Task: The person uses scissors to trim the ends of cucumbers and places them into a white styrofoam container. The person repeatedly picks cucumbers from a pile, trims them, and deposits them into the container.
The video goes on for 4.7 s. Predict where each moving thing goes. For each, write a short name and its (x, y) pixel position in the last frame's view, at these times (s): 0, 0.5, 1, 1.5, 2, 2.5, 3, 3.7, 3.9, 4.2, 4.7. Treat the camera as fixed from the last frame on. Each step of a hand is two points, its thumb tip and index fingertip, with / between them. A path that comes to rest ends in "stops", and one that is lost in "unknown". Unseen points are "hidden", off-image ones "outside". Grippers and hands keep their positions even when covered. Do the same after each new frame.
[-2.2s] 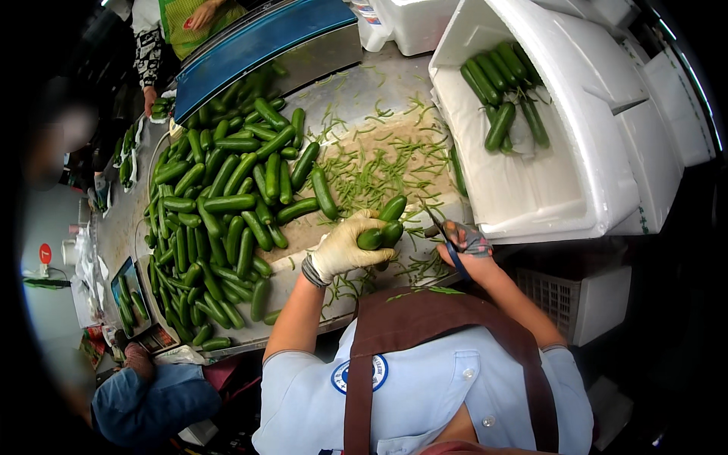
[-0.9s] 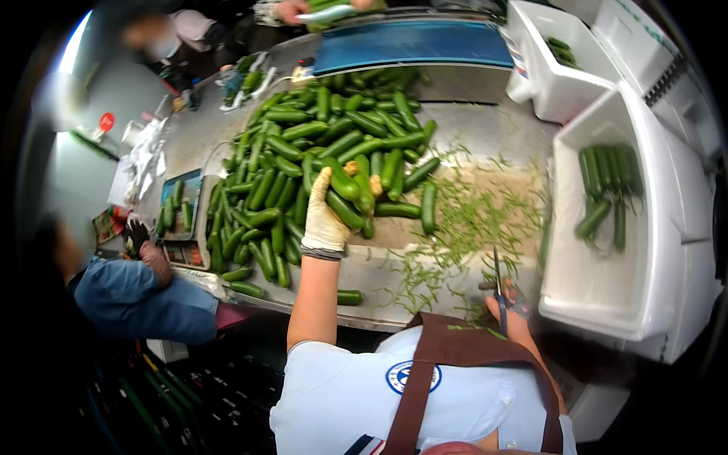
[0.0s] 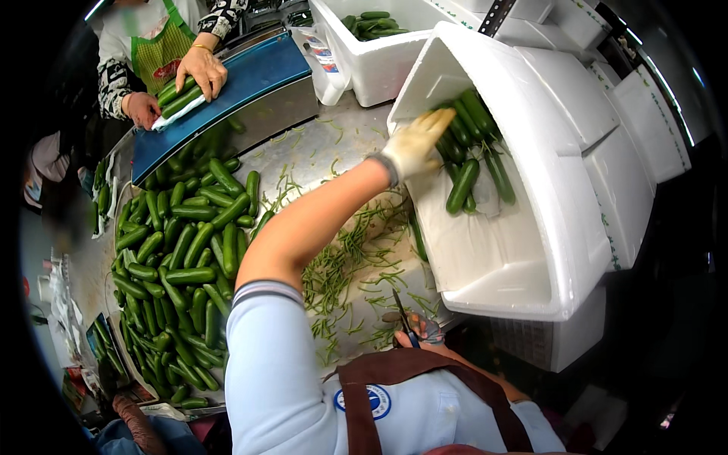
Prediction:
blue-handled scissors: (406, 323) (417, 323) (409, 317) (405, 298) (409, 312) (415, 304) (375, 304) (362, 293) stops
pair of green cucumbers: hidden hidden (456, 141) (360, 248) (352, 289) (312, 287) (288, 282) (330, 289) stops
left hand: (434, 157)/(450, 113) (459, 133)/(492, 115) (442, 152)/(453, 126) (363, 267)/(356, 234) (355, 309)/(345, 272) (292, 266)/(337, 259) (260, 261)/(292, 255) (300, 268)/(328, 271) (302, 268)/(329, 271) stops
right hand: (394, 337)/(397, 323) (398, 337)/(402, 319) (396, 332)/(402, 322) (395, 306)/(402, 286) (398, 318)/(408, 316) (403, 317)/(415, 314) (367, 318)/(376, 309) (351, 308)/(362, 295) (352, 312)/(361, 292) (353, 308)/(359, 284) (355, 310)/(363, 295)

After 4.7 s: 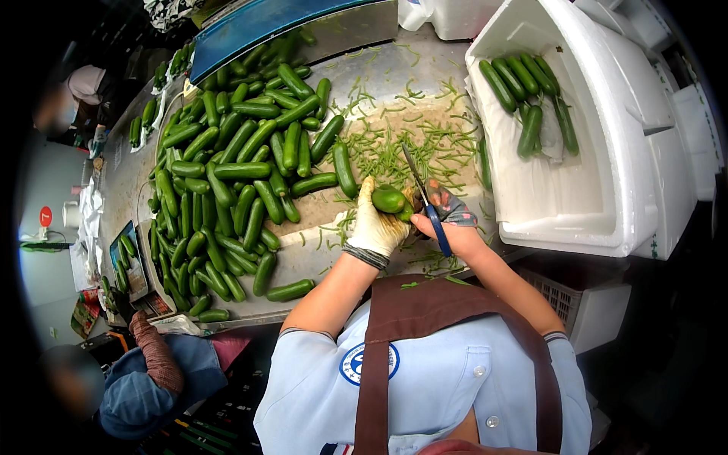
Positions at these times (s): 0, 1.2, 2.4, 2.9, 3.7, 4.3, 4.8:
blue-handled scissors: (427, 204) (444, 229) (475, 217) (464, 227) (453, 224) (428, 205) (426, 195)
pair of green cucumbers: hidden (510, 79) (449, 151) (434, 198) (357, 177) (388, 204) (399, 203)
left hand: (366, 175)/(395, 183) (300, 107)/(312, 93) (439, 175)/(441, 136) (419, 222)/(427, 168) (342, 156)/(390, 161) (378, 177)/(406, 179) (387, 182)/(412, 188)
right hand: (414, 221)/(424, 209) (437, 236)/(443, 236) (461, 223)/(471, 220) (455, 236)/(464, 235) (438, 234)/(449, 226) (418, 215)/(419, 180) (417, 204)/(428, 165)

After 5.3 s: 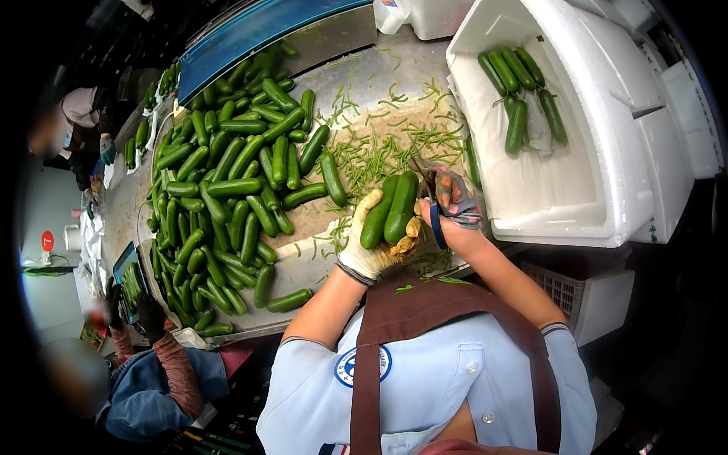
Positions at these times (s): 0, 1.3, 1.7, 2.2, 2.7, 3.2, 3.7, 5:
blue-handled scissors: (431, 198) (418, 217) (410, 221) (441, 216) (454, 232) (448, 245) (453, 240) (446, 220)
pair of green cucumbers: (390, 209) (399, 222) (398, 222) (392, 212) hidden hidden hidden hidden
pair of green cucumbers: (499, 73) (499, 73) (499, 73) (499, 73) (499, 73) (499, 73) (497, 82) (400, 209)
left hand: (374, 188)/(407, 190) (390, 199)/(418, 199) (385, 199)/(412, 198) (388, 199)/(409, 199) (155, 187)/(162, 181) (490, 96)/(505, 65) (477, 86)/(488, 66) (394, 236)/(390, 184)
right hand: (422, 204)/(433, 174) (409, 233)/(413, 205) (409, 238)/(410, 212) (423, 223)/(432, 198) (432, 229)/(440, 219) (438, 254)/(443, 252) (444, 248)/(447, 254) (436, 230)/(443, 220)

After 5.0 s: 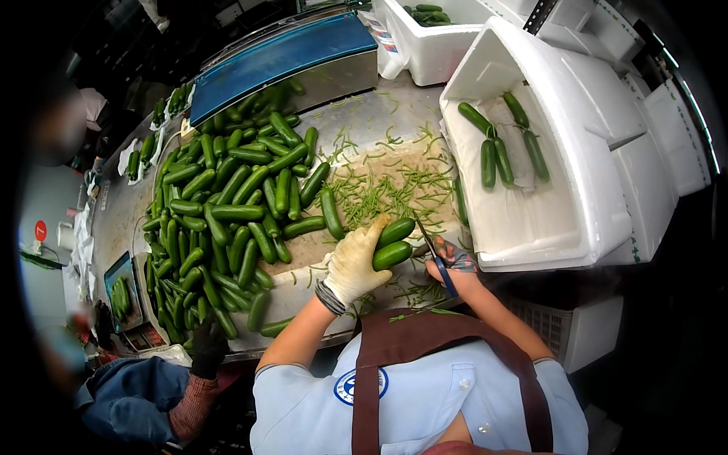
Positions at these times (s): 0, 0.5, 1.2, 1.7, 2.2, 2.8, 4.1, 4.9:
blue-handled scissors: (435, 255) (431, 268) (403, 238) (410, 251) (393, 252) (393, 250) (408, 262) (447, 272)
pair of green cucumbers: (392, 243) (341, 219) (352, 220) (359, 214) (375, 216) (378, 218) hidden hidden
pair of green cucumbers: (495, 163) (495, 163) (495, 163) (495, 163) (495, 163) (495, 163) (495, 163) (500, 179)
left hand: (386, 268)/(384, 220) (322, 209)/(363, 204) (349, 223)/(372, 212) (349, 218)/(376, 199) (362, 234)/(390, 223) (364, 235)/(387, 223) (230, 154)/(243, 141) (485, 172)/(498, 161)
right hand: (425, 264)/(432, 256) (422, 275)/(431, 270) (393, 248)/(398, 219) (394, 263)/(397, 247) (391, 256)/(388, 232) (391, 260)/(386, 232) (405, 267)/(411, 265) (433, 276)/(438, 274)

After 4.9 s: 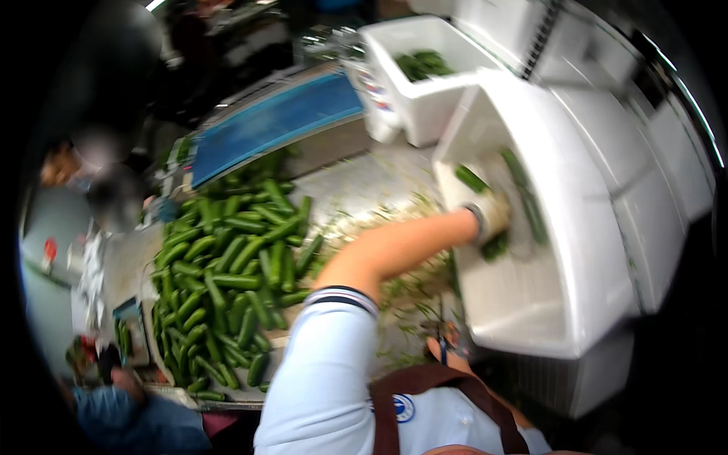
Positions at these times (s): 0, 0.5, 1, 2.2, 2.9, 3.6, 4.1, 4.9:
blue-handled scissors: (441, 338) (447, 329) (438, 340) (425, 335) (406, 322) (418, 330) (430, 330) (425, 340)
pair of green cucumbers: (495, 242) (490, 239) (365, 270) (342, 288) (357, 292) (333, 230) (283, 200) hidden
left hand: (479, 236)/(492, 223) (473, 253)/(485, 230) (354, 260)/(388, 247) (326, 275)/(351, 255) (335, 274)/(353, 266) (331, 202)/(338, 200) (270, 172)/(282, 176) (422, 202)/(427, 187)
right hand: (426, 342)/(432, 340) (433, 340)/(441, 340) (425, 348)/(436, 347) (420, 346)/(424, 338) (407, 333)/(406, 318) (410, 340)/(420, 338) (417, 344)/(430, 326) (419, 352)/(416, 345)

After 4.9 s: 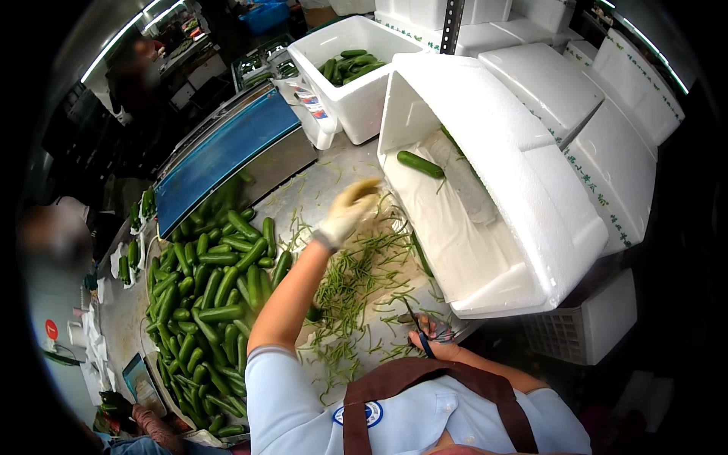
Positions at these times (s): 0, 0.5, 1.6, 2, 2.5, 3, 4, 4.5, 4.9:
blue-handled scissors: (417, 328) (431, 325) (428, 317) (392, 301) (406, 311) (383, 320) (389, 296) (404, 311) (484, 248)
green cucumber: (420, 165) (415, 195) (335, 255) (343, 293) (318, 305) (336, 319) (338, 331) hidden hidden
green cucumber: (489, 184) (489, 184) (344, 237) (345, 274) (327, 286) (344, 302) (350, 317) hidden hidden
left hand: (375, 194)/(379, 179) (406, 201)/(409, 190) (333, 234)/(350, 221) (329, 272)/(342, 264) (341, 300)/(328, 286) (338, 323)/(335, 297) (355, 333)/(346, 309) (215, 280)/(232, 254) (444, 263)/(430, 226)
right hand: (414, 341)/(409, 334) (418, 333)/(417, 323) (415, 326)/(420, 312) (395, 301)/(391, 287) (396, 317)/(397, 306) (387, 332)/(388, 318) (385, 316)/(382, 307) (397, 324)/(408, 315) (465, 262)/(471, 253)

